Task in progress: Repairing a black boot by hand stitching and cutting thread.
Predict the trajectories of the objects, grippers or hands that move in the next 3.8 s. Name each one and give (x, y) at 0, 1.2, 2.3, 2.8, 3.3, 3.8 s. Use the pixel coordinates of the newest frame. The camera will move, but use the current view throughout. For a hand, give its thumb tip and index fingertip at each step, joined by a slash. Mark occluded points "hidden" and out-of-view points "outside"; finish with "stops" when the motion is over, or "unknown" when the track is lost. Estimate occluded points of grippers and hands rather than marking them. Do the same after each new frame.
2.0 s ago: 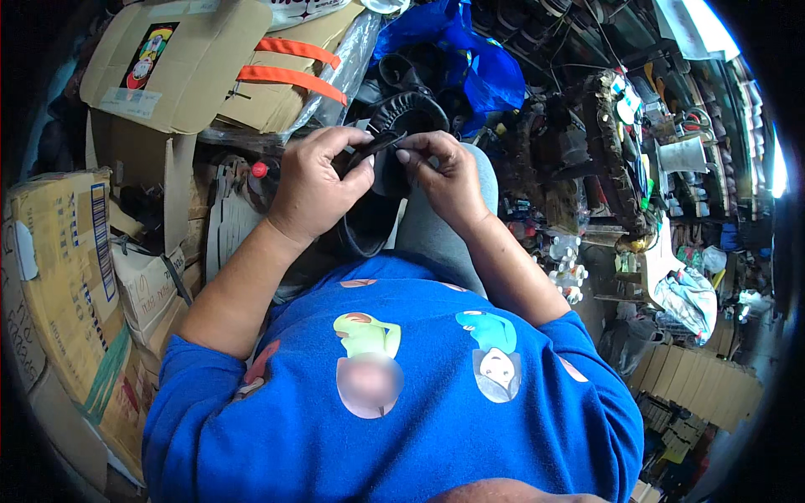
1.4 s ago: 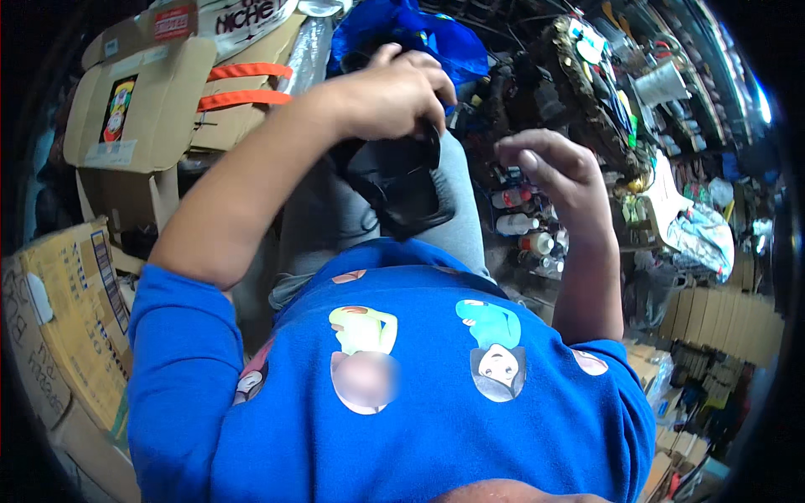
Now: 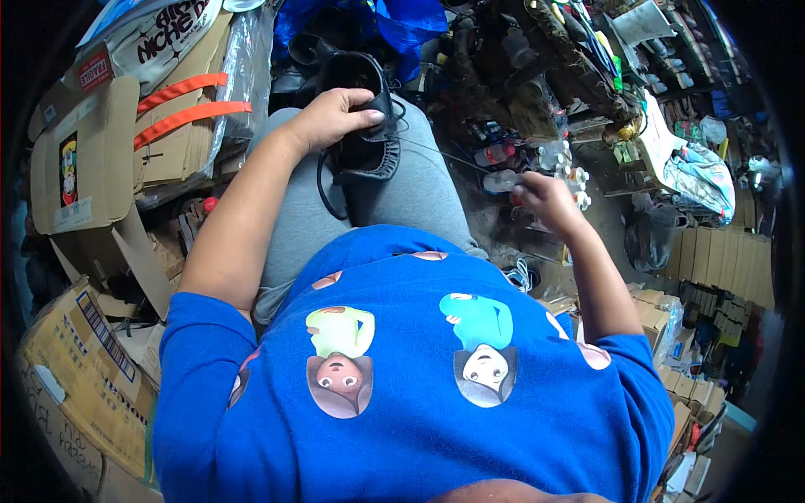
black leather boot: (361, 126) (364, 118) (346, 89) (366, 127) stops
black thread with needles: (463, 162) (488, 134) hidden hidden (463, 104) (430, 124)
left hand: (383, 117)/(379, 122) (387, 105)/(377, 96) (357, 83)/(349, 83) (366, 139)/(354, 93) (376, 134)/(360, 116) (366, 135)/(355, 126)
right hand: (518, 191)/(518, 191) (520, 156)/(522, 144) (495, 237)/(496, 219) (477, 93)/(482, 93) (491, 92)/(488, 94) (552, 81)/(557, 56)

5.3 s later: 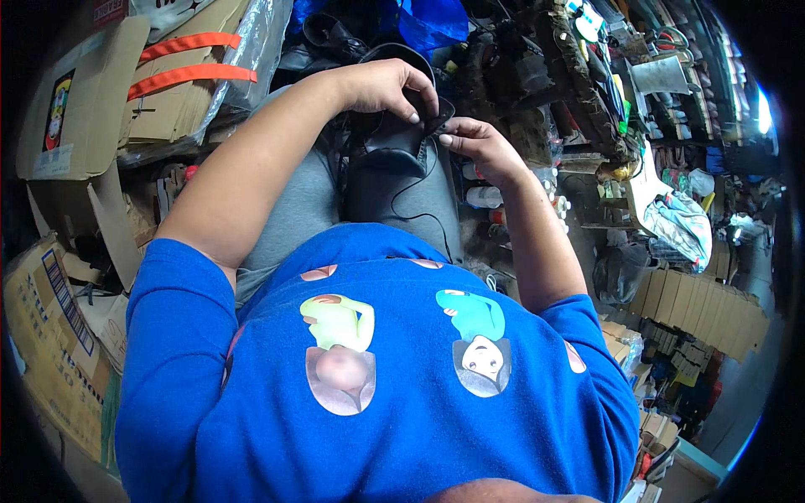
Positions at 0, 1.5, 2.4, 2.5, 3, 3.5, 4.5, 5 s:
black leather boot: (392, 126) (378, 115) (365, 112) (365, 113) (366, 113) stops
black thread with needles: (438, 131) (417, 119) (315, 104) (321, 106) (317, 116) (385, 126) (376, 125) (395, 131)
left hand: (412, 123)/(433, 115) (378, 115)/(385, 99) (288, 79)/(297, 81) (292, 66)/(300, 73) (296, 100)/(306, 86) (367, 127)/(375, 122) (356, 126)/(367, 117) (361, 128)/(367, 117)
right hand: (441, 142)/(434, 133) (410, 141)/(413, 118) (374, 153)/(368, 91) (374, 153)/(368, 91) (375, 144)/(370, 108) (418, 124)/(416, 107) (403, 143)/(410, 128) (398, 144)/(399, 125)

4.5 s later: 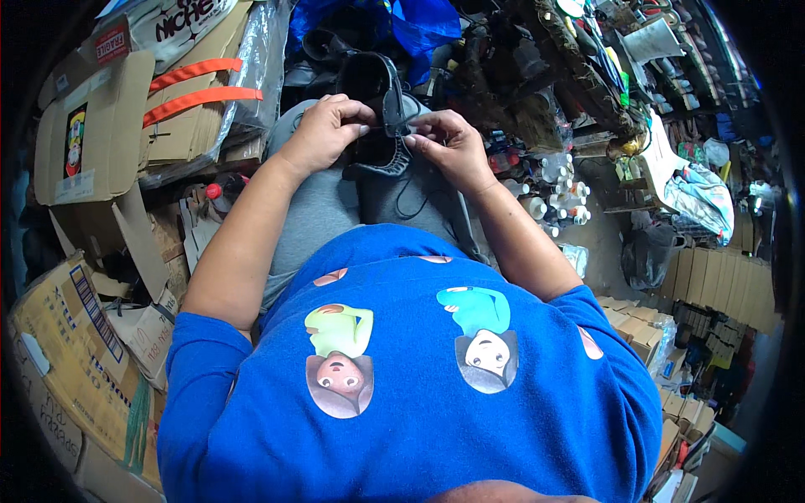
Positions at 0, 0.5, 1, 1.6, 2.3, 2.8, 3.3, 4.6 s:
black leather boot: (376, 118) (374, 119) (376, 117) (375, 120) (374, 119) (373, 118) (390, 135) (391, 132)
black thread with needles: (380, 128) (398, 132) (403, 123) (419, 109) (419, 127) (404, 127) (437, 125) (405, 131)
left hand: (361, 131)/(371, 122) (365, 132)/(370, 121) (389, 124)/(377, 100) (376, 120)/(366, 117) (376, 126)/(374, 110) (373, 132)/(379, 112) (407, 130)/(418, 113) (399, 126)/(412, 113)
right hand: (407, 142)/(412, 127) (403, 144)/(402, 125) (396, 131)/(403, 124) (467, 82)/(454, 90) (425, 124)/(421, 117) (420, 127)/(415, 124) (439, 133)/(433, 130) (420, 138)/(424, 134)

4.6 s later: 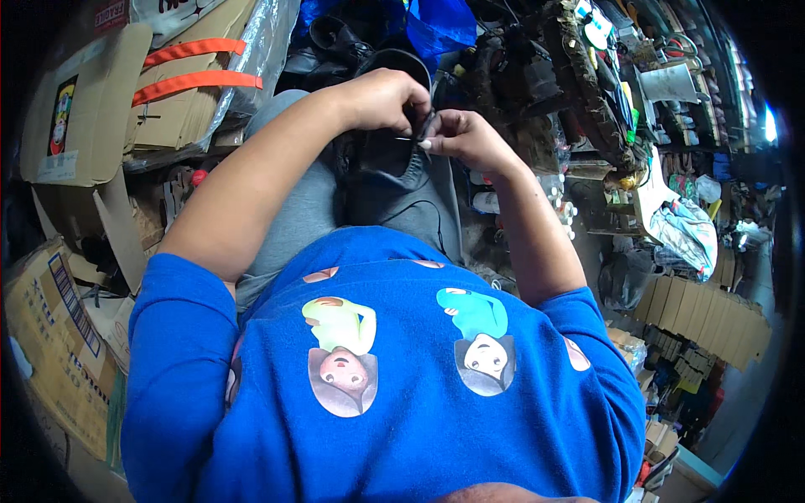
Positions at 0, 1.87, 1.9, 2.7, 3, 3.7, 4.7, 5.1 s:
black leather boot: (392, 138) (377, 123) (376, 126) (380, 128) (374, 127) (377, 131) stops
black thread with needles: (407, 138) (278, 103) (276, 104) (410, 193) (456, 145) (471, 154) (423, 154) (419, 153)
left hand: (403, 133)/(417, 121) (163, 90)/(158, 78) (182, 87)/(169, 67) (387, 130)/(389, 124) (382, 133)/(376, 129) (383, 143)/(384, 131) (383, 148)/(381, 137) (365, 151)/(390, 135)
right hand: (422, 148)/(426, 144) (383, 165)/(394, 98) (385, 162)/(409, 94) (423, 169)/(427, 161) (487, 154)/(495, 151) (561, 121)/(561, 107) (443, 161)/(430, 151) (446, 163)/(432, 153)

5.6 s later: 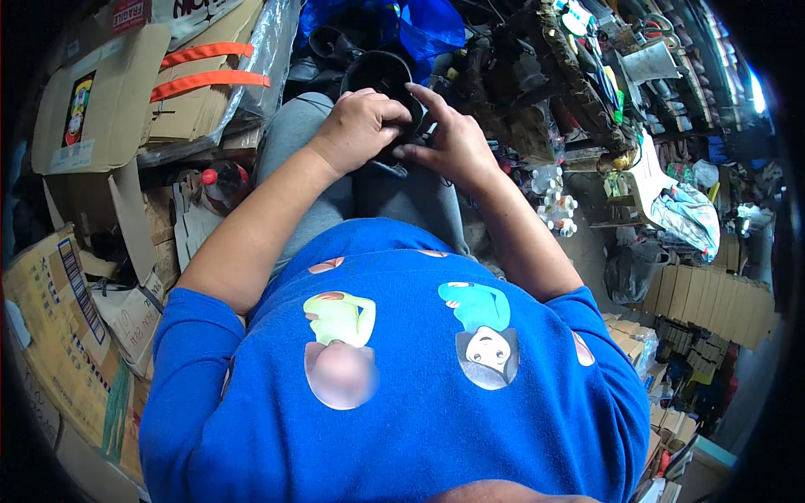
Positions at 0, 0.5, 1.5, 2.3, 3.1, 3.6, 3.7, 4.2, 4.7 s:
black leather boot: (381, 111) (381, 124) (382, 135) stops
black thread with needles: (370, 114) (315, 88) (398, 97) (430, 123) (427, 138) (412, 146) (412, 147) (441, 138) (493, 124)
left hand: (394, 131)/(403, 120) (208, 79)/(209, 69) (352, 127)/(317, 127) (351, 93)/(363, 82) (345, 137)/(312, 150) (306, 128)/(275, 134) (303, 131)/(277, 138) (533, 130)/(522, 117) (468, 75)/(476, 100)
right hand: (406, 150)/(414, 92) (417, 147)/(417, 106) (438, 109)/(419, 96) (477, 115)/(475, 107) (471, 121)/(459, 116) (489, 177)/(505, 186) (490, 176)/(498, 178) (449, 158)/(429, 139) (543, 108)/(529, 90)

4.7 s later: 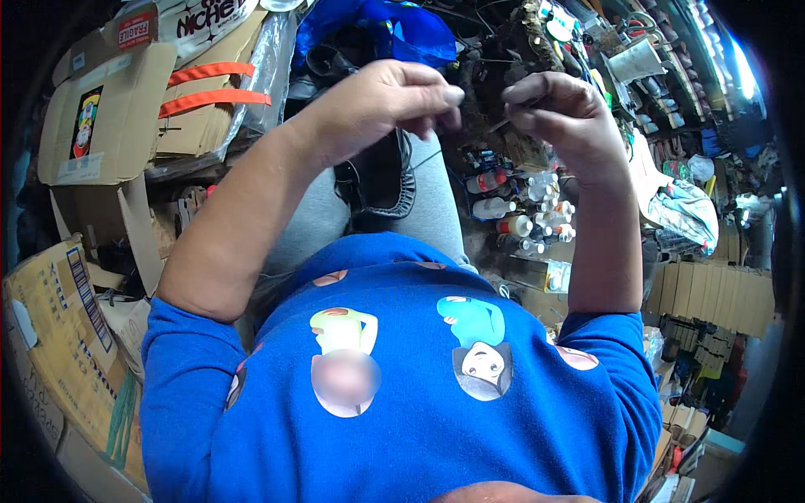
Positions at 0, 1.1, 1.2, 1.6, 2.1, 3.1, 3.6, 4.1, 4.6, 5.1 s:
black leather boot: (380, 170) (380, 170) (380, 170) (380, 170) (380, 170) (380, 170) (380, 170) (379, 145) (370, 148) (380, 165)
black thread with needles: (478, 132) (423, 71) (417, 70) (395, 121) (393, 170) (281, 166) hidden hidden hidden hidden
blue-handled scissors: hidden hidden hidden hidden hidden hidden (587, 83) (597, 135) (450, 224) (447, 226)
left hand: (452, 87)/(462, 111) (399, 65)/(415, 54) (392, 60)/(407, 58) (218, 32)/(231, 50) (296, 151)/(271, 144) (184, 187)/(201, 179) (331, 182)/(333, 154) (387, 165)/(388, 152) (371, 169)/(386, 152) (402, 121)/(401, 113)
right hand: (523, 112)/(509, 97) (437, 75)/(427, 65) (432, 76)/(424, 66) (512, 81)/(492, 80) (487, 189)/(496, 194) (606, 75)/(608, 77) (587, 86)/(599, 96) (604, 142)/(585, 129) (462, 254)/(451, 241) (455, 259)/(450, 243)

